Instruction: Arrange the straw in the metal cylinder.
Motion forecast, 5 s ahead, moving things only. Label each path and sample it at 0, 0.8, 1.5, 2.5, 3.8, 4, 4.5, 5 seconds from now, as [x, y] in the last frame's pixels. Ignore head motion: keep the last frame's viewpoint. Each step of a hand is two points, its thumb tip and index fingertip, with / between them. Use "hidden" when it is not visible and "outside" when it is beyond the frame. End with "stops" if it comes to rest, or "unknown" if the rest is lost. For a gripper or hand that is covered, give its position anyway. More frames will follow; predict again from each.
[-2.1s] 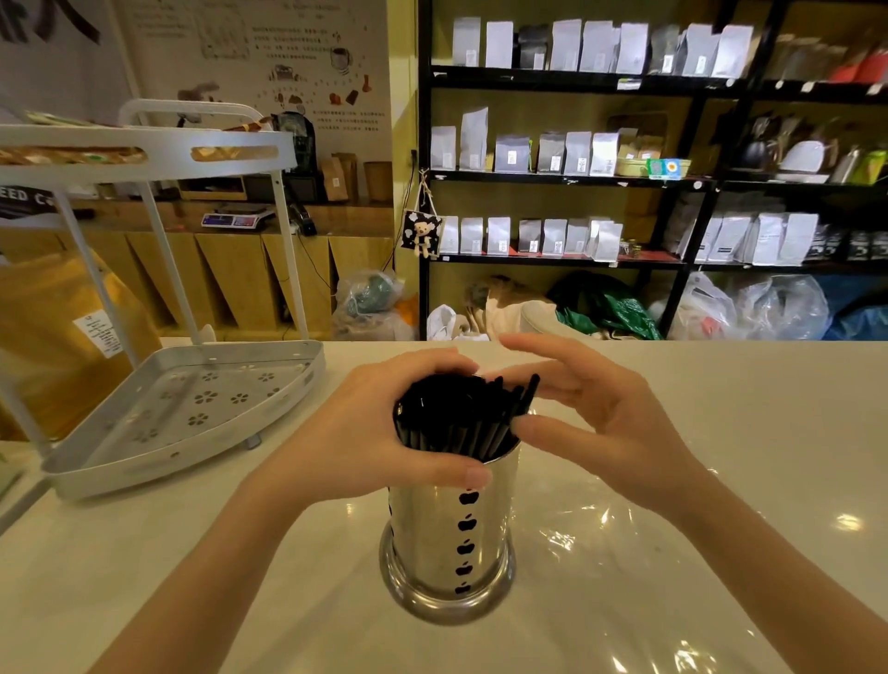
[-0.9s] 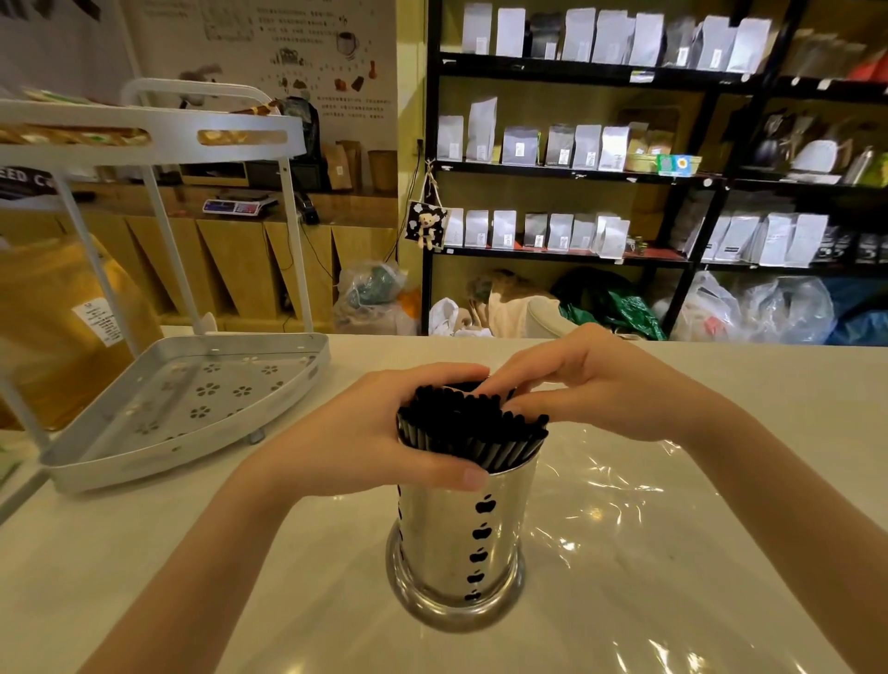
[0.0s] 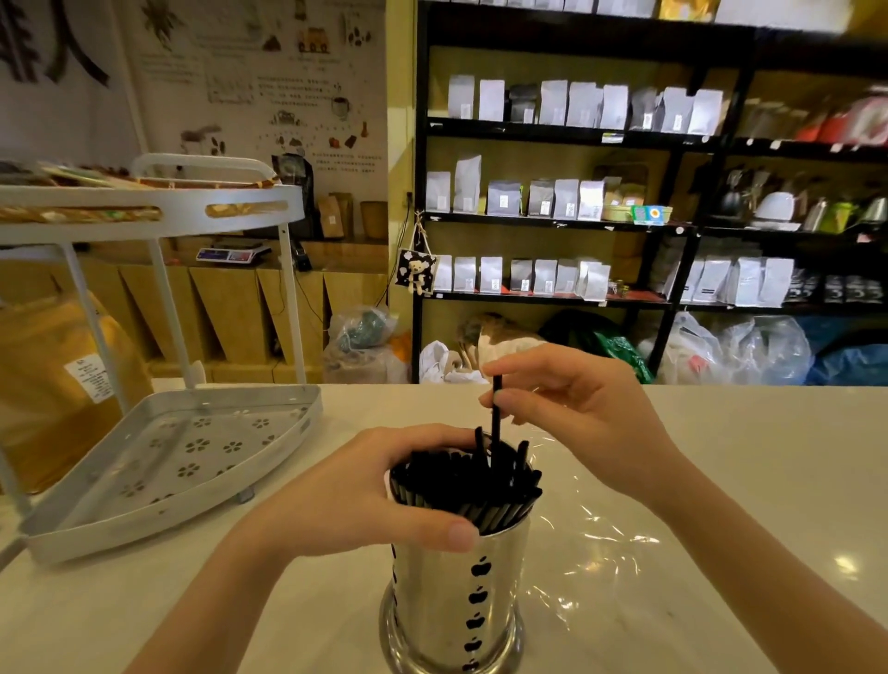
single black straw: [497, 424] [534, 418] [378, 356] hidden hidden hidden hidden hidden
left hand: [488, 536]/[522, 438] [485, 499]/[512, 441] [303, 315]/[330, 317] [448, 427]/[460, 446] [421, 535]/[460, 449] [434, 523]/[462, 459] [439, 514]/[475, 480] [481, 533]/[486, 430]
right hand: [498, 396]/[477, 366] [546, 364]/[549, 334] [516, 403]/[513, 409] [474, 495]/[435, 438] [468, 570]/[447, 446] [461, 543]/[437, 466] [467, 511]/[430, 457] [476, 570]/[469, 423]

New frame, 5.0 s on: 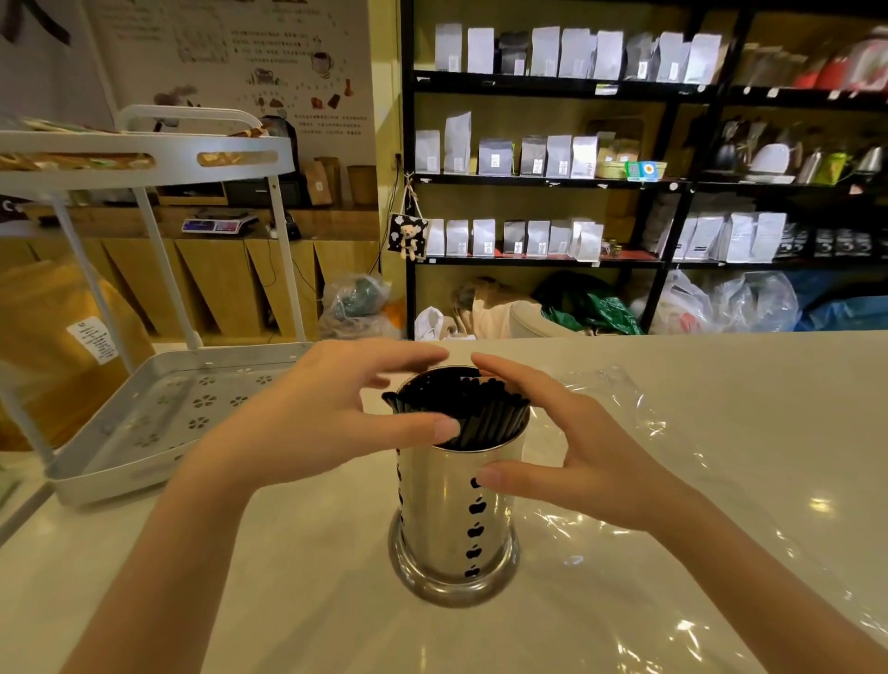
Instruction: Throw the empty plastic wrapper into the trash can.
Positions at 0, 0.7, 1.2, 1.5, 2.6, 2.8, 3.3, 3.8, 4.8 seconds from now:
clear plastic wrapper: [627, 503] [629, 510] [627, 493] [624, 483] [688, 483] [691, 489] [703, 481] [724, 367] [703, 484]
left hand: [479, 433]/[482, 351] [618, 519]/[581, 456] [617, 518]/[569, 467] [632, 518]/[553, 442] [578, 378]/[567, 361] [599, 373]/[593, 364] [687, 360]/[688, 353] [708, 399]/[592, 367] [639, 431]/[627, 406]
right hand: [476, 474]/[466, 351] [660, 427]/[651, 408] [691, 454]/[705, 440] [726, 433]/[712, 434] [800, 420]/[787, 390] [802, 422]/[800, 409] [735, 403]/[736, 393] [817, 355]/[801, 352] [788, 469]/[771, 439]

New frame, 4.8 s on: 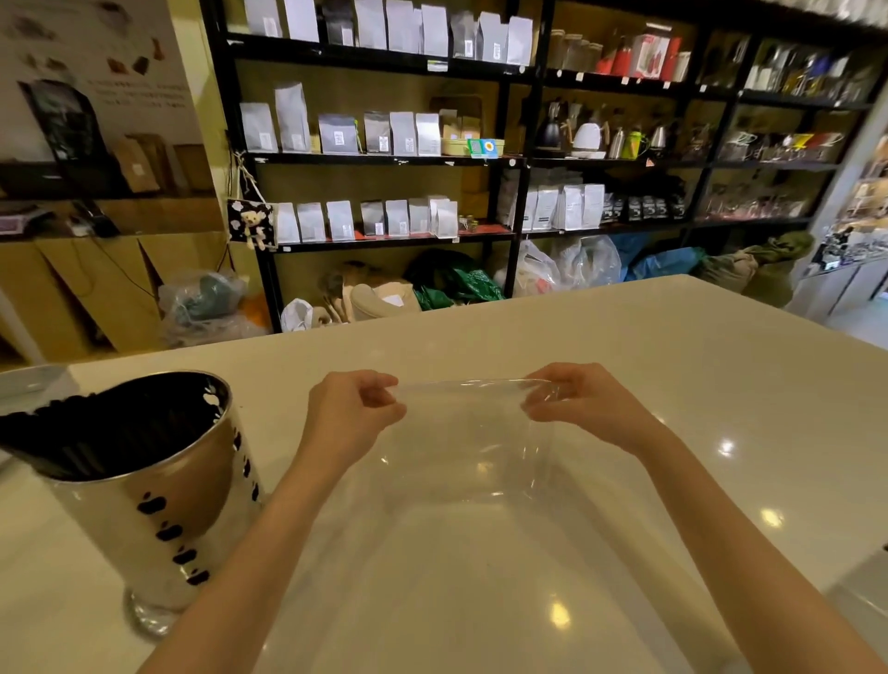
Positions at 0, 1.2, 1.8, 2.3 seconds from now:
clear plastic wrapper: [465, 442] hidden outside outside
right hand: [531, 413]/[518, 389] outside outside outside

